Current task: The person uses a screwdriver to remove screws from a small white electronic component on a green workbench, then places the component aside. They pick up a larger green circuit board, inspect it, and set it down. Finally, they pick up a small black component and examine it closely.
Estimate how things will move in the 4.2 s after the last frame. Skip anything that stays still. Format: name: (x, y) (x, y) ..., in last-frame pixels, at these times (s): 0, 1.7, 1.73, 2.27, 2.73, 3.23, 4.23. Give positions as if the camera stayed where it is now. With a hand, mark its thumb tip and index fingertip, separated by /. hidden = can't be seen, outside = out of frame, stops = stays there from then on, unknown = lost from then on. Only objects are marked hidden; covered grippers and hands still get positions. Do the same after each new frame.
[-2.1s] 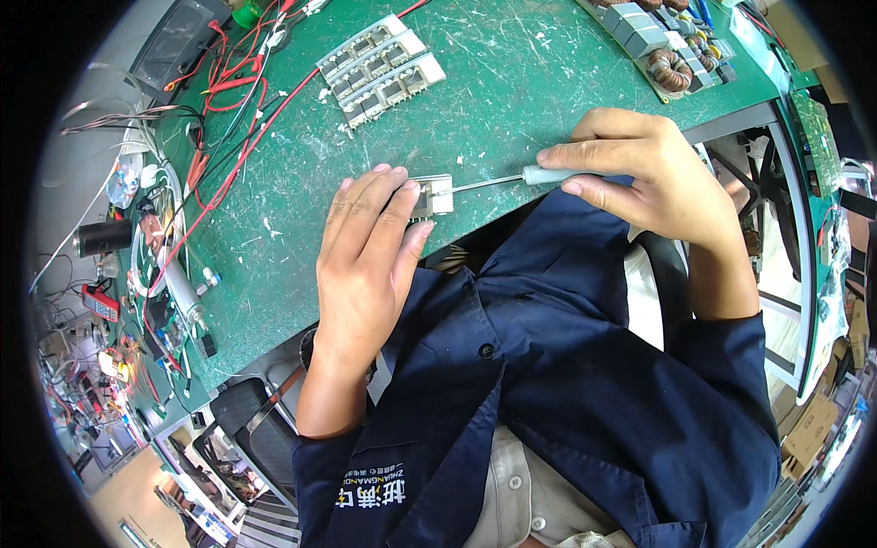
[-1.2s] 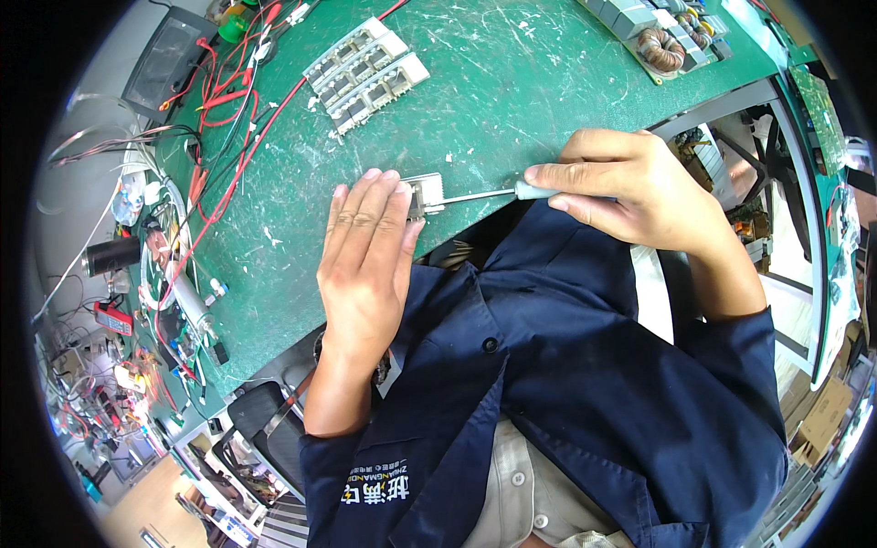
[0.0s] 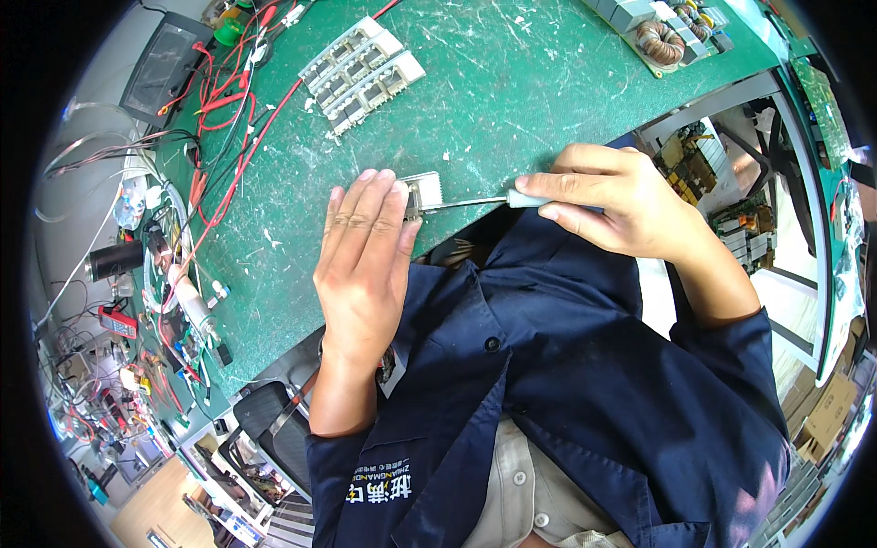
grey screwdriver with red cap: (521, 199) (509, 185) (508, 186) (501, 191) (494, 199) (488, 199) (498, 197)
white heatsink strip with transistors: (412, 195) (398, 195) (398, 195) (384, 206) (388, 204) (391, 201) (396, 198)
small black transistor: (412, 197) (382, 195) (382, 195) (293, 188) (285, 201) stops
left hand: (406, 223)/(401, 185) (376, 204)/(370, 193) (376, 203)/(370, 192) (287, 214)/(268, 198) (377, 238)/(374, 200) (379, 232)/(377, 200) (379, 229)/(381, 196)
right hand: (550, 211)/(522, 184) (541, 202)/(515, 175) (541, 203)/(515, 176) (537, 205)/(511, 182) (531, 209)/(501, 187) (528, 208)/(499, 187) (536, 206)/(498, 184)

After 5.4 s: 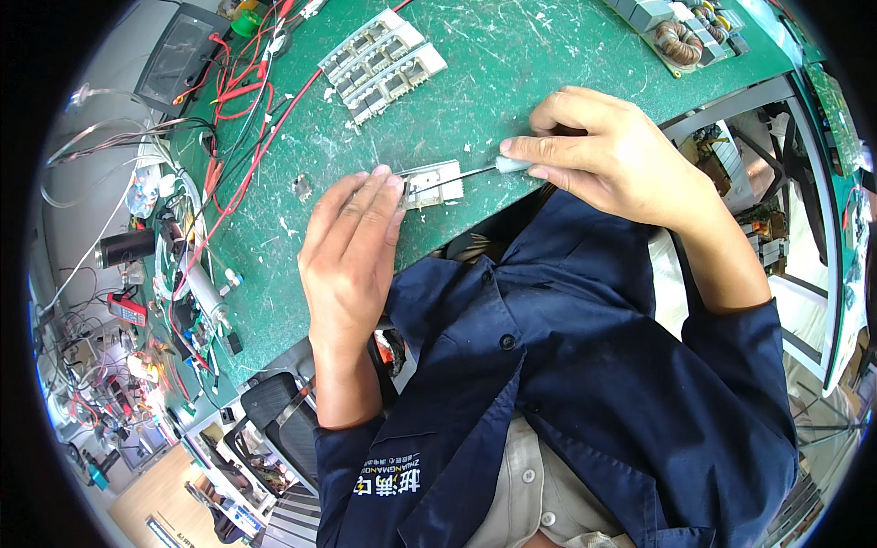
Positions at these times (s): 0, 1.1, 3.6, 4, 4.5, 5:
grey screwdriver with red cap: (508, 163) (555, 55) (489, 29) stops
white heatsink strip with transistors: (412, 189) (397, 222) (401, 196) (415, 209) stops
small black transistor: (403, 190) (285, 226) stops
left hand: (390, 212)/(393, 181) (347, 270)/(320, 225) (354, 263)/(318, 230) (319, 250)/(300, 219) (315, 186)/(312, 171) (303, 180)/(295, 172)
right hand: (546, 172)/(513, 147) (549, 80)/(526, 49) unknown

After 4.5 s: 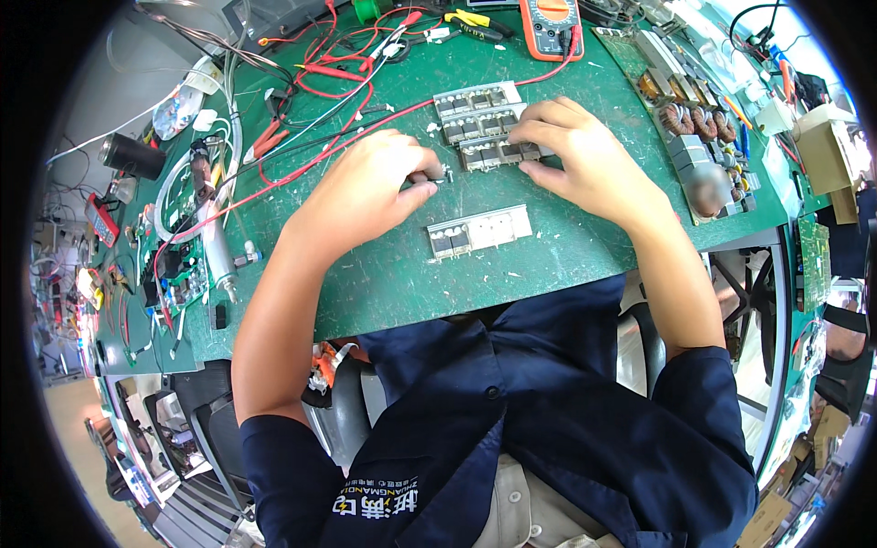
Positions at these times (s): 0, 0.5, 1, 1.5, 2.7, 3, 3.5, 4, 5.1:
left hand: (426, 192)/(428, 176) (425, 181)/(421, 170) (409, 228)/(389, 219) (399, 241)/(385, 225) (451, 241)/(447, 206) (455, 251)/(452, 215) (454, 249)/(451, 213) (467, 257)/(466, 194) (449, 286)/(449, 229)
right hand: (533, 163)/(518, 136) (520, 162)/(507, 135) (423, 222)/(426, 212) (415, 253)/(407, 228) (530, 211)/(522, 191) (533, 219)/(533, 200) (534, 213)/(531, 195) (530, 195)/(529, 170) (506, 221)/(504, 198)

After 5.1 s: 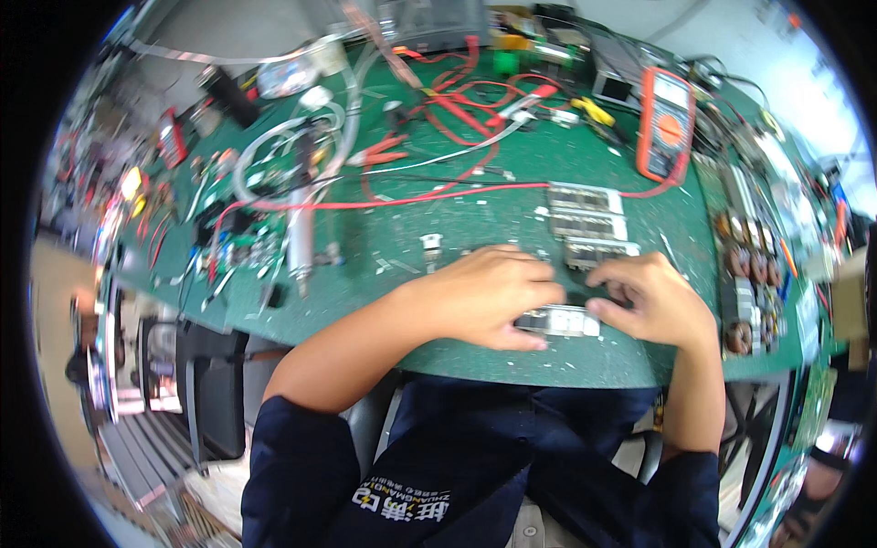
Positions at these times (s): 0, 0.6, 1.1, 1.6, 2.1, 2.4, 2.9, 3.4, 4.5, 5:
white heatsink strip with transistors: (559, 321) (543, 321) (566, 335) (593, 264) (605, 265) (606, 260) (559, 291) stops
large green circuit board: (814, 404) (814, 404) (814, 404) (814, 404) (814, 404) (814, 404) (814, 404) (814, 404) (838, 377) (852, 383)
left hand: (536, 347)/(553, 301) (514, 361)/(522, 311) (607, 372)/(613, 342) (641, 312)/(659, 273) (650, 315)/(689, 274) (654, 302)/(688, 269) (745, 299)/(750, 292) (844, 403)/(851, 390) (850, 366)/(848, 361) unknown
right hand: (599, 310)/(601, 290) (564, 325)/(559, 302) (646, 366)/(637, 334) (674, 317)/(675, 280) (847, 316)/(851, 311) (847, 413)/(847, 420) (828, 434)/(828, 431) (832, 446)/(830, 437) unknown

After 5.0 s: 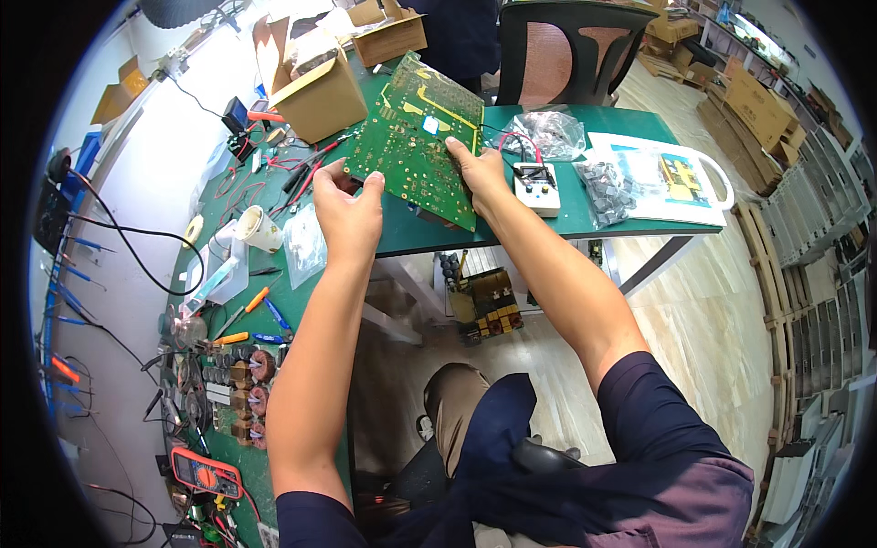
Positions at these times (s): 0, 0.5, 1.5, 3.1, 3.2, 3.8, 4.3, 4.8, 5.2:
large green circuit board: (418, 140) (388, 139) (467, 484) outside outside outside (385, 543) (371, 415) (396, 208)
left hand: (376, 173)/(349, 162) (361, 326)/(326, 294) outside outside outside outside outside outside (409, 342)/(374, 309)
right hand: (445, 140)/(451, 151) (413, 173)/(368, 189) outside outside outside outside outside (393, 463)/(373, 367) (401, 219)/(432, 170)

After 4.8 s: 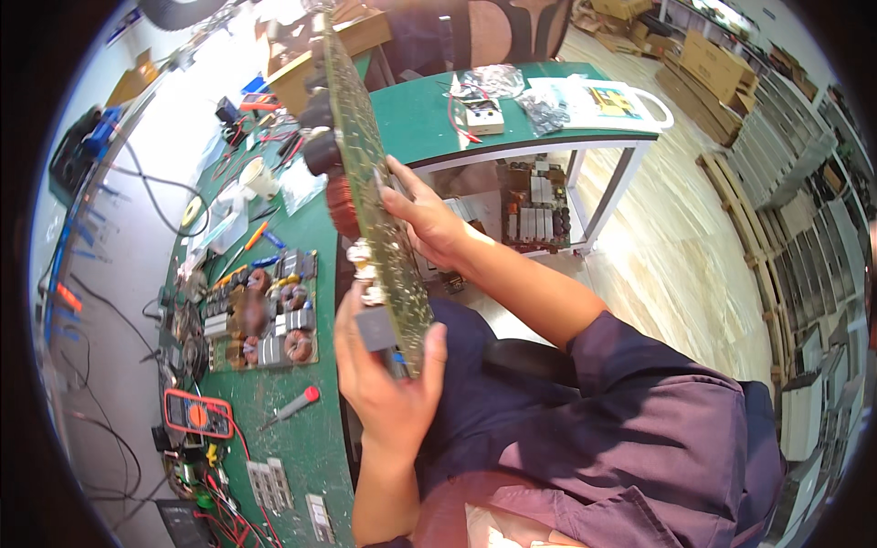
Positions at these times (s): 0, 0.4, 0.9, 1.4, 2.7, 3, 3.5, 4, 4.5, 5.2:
large green circuit board: (367, 199) (412, 90) (421, 102) (424, 114) (461, 179) (461, 179) (461, 179) (461, 179) (461, 179) hidden
left hand: (438, 329)/(360, 285) (412, 132)/(392, 116) (398, 113)/(392, 105) (397, 128)/(396, 131) (443, 406)/(443, 398) (471, 481)/(469, 473) outside outside outside unknown
right hand: (383, 188)/(380, 159) (419, 77)/(440, 73) (425, 97)/(450, 92) (429, 107)/(452, 99) (465, 349)/(458, 329) (490, 433)/(478, 420) (560, 509)/(547, 507) outside outside unknown

